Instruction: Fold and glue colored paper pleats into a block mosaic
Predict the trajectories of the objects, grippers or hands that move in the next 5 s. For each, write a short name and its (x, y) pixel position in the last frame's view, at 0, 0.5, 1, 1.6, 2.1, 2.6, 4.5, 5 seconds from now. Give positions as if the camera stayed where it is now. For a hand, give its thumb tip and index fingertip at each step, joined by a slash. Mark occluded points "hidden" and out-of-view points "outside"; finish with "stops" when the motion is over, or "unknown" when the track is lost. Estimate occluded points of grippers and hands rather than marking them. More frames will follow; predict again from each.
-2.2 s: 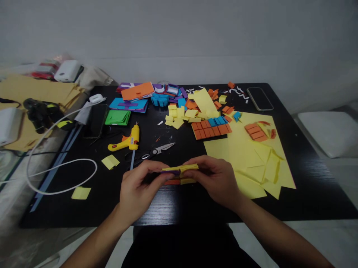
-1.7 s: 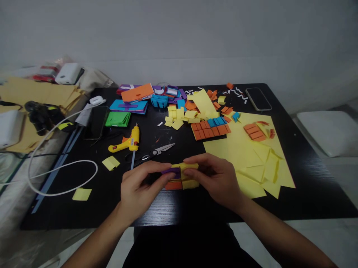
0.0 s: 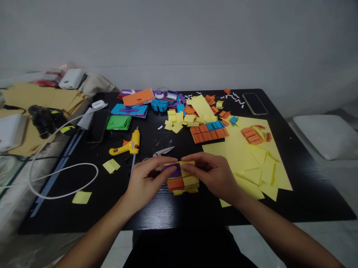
yellow pleated paper block with purple and orange tiles: (182, 178) (183, 179) (182, 179) (179, 174) (181, 167) (180, 173) (177, 176) (177, 176)
left hand: (175, 167)/(177, 161) (174, 166)/(177, 162) (176, 168)/(181, 162) (174, 167)/(175, 164) (171, 163)/(170, 162) (175, 166)/(172, 167) (160, 173)/(164, 152) (124, 149)/(129, 138)
right hand: (181, 167)/(181, 161) (182, 168)/(181, 161) (182, 170)/(185, 165) (181, 169)/(182, 170) (181, 174)/(182, 159) (182, 168)/(183, 160) (210, 177)/(202, 171) (252, 129)/(261, 124)

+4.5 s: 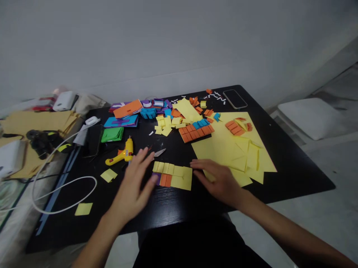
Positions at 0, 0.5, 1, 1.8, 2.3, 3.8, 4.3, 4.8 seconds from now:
yellow pleated paper block with purple and orange tiles: (172, 176) (172, 176) (172, 176) (171, 176) (177, 192) (178, 179) stops
yellow hot glue gun: (125, 153) (128, 150) (125, 146) (134, 154) (143, 159) (161, 167) (157, 166) (151, 170)
left hand: (153, 175)/(154, 155) (120, 159)/(124, 148) (125, 155)/(125, 146) (141, 158)/(138, 162) (146, 163)/(143, 169) (166, 170)/(160, 178) (162, 168)/(159, 173) (156, 173)/(154, 177)
right hand: (198, 171)/(190, 167) (235, 123)/(242, 117) (238, 127)/(247, 118) (176, 199)/(174, 185) (186, 175)/(179, 176) (187, 194)/(176, 174) (187, 194)/(175, 174) (187, 194)/(174, 176)

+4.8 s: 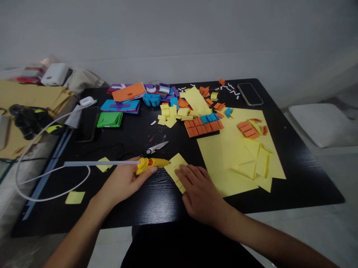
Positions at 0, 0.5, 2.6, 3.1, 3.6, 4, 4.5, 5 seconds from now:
orange pleated paper block: (252, 129) (252, 129) (255, 127) (180, 163) (180, 168) (179, 167) (179, 169) (182, 173)
yellow hot glue gun: (150, 164) (147, 170) (129, 137) (126, 141) stops
left hand: (156, 167)/(152, 171) (151, 174)/(146, 180) (130, 149)/(132, 138) (172, 160)/(169, 157) (169, 165)/(167, 163) (168, 164)/(166, 164) (169, 169)/(167, 164) (172, 172)/(169, 169)
right hand: (187, 192)/(175, 172) (186, 191)/(173, 171) (239, 133)/(248, 121) (175, 168)/(174, 149) (177, 160)/(177, 152) (176, 159)/(177, 154) (177, 161)/(177, 155) (182, 165)/(181, 159)

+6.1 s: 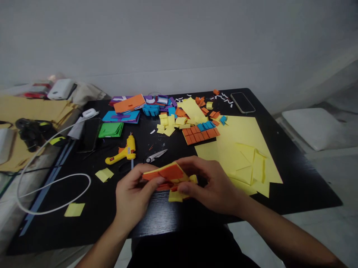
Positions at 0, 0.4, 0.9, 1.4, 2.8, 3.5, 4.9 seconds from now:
yellow pleated paper block with purple and orange tiles: (182, 191) (183, 199) (178, 206) (174, 197) (177, 170) stops
orange pleated paper block: (167, 176) (160, 184) (168, 185) (168, 186) (175, 184) (176, 185) (171, 184)
left hand: (163, 175)/(159, 174) (158, 178)/(157, 168) (163, 168)/(160, 172) (172, 174)/(174, 172) (165, 179)/(165, 169) (168, 177)/(169, 169) (162, 172)/(162, 174)
right hand: (172, 192)/(171, 168) (172, 183)/(173, 182) (189, 209)/(170, 169) (177, 192)/(168, 166) (178, 179)/(178, 164) (179, 178)/(180, 168) (173, 185)/(175, 177)

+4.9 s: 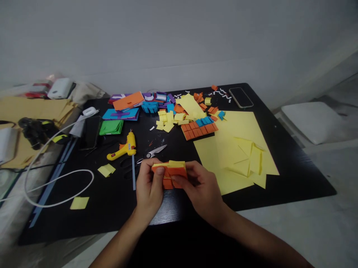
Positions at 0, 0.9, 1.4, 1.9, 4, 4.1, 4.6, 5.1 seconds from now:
yellow pleated paper block with purple and orange tiles: (173, 163) (180, 169) (181, 184) (182, 182) (194, 183) (193, 186) (187, 182) (190, 184)
orange pleated paper block: (170, 176) (173, 171) (173, 178) (178, 182) (187, 181) (185, 185) (174, 180) (174, 178)
left hand: (161, 164)/(161, 167) (174, 180)/(170, 146) (166, 183)/(168, 152) unknown
right hand: (172, 176)/(173, 170) (175, 184)/(165, 173) (177, 164)/(177, 166) (181, 157)/(165, 150) (195, 155)/(187, 165) (195, 154)/(186, 164) (191, 154)/(176, 168) (187, 156)/(174, 178)

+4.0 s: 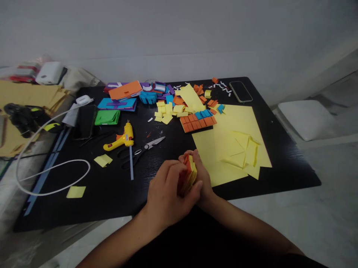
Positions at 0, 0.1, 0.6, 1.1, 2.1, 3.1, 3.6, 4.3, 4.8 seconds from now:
yellow pleated paper block with purple and orange tiles: (192, 173) (191, 176) (184, 172) (187, 174) (183, 165) (181, 170) (181, 170) (181, 170) (183, 166)
orange pleated paper block: (185, 171) (182, 175) (172, 170) (172, 168) (166, 166) (168, 170) (168, 171) (169, 170) (167, 167)
left hand: (195, 180)/(188, 171) (194, 182)/(186, 166) (184, 190)/(173, 156) (174, 187)/(169, 160) (172, 178)/(179, 159) (172, 181)/(174, 169) (172, 180)/(173, 170) (173, 181)/(174, 168) (173, 181)/(177, 167)
right hand: (194, 146)/(185, 156) (193, 146)/(184, 155) (190, 145)/(175, 159) (185, 147)/(172, 168) (180, 177)/(172, 166) (180, 179)/(174, 168) stops

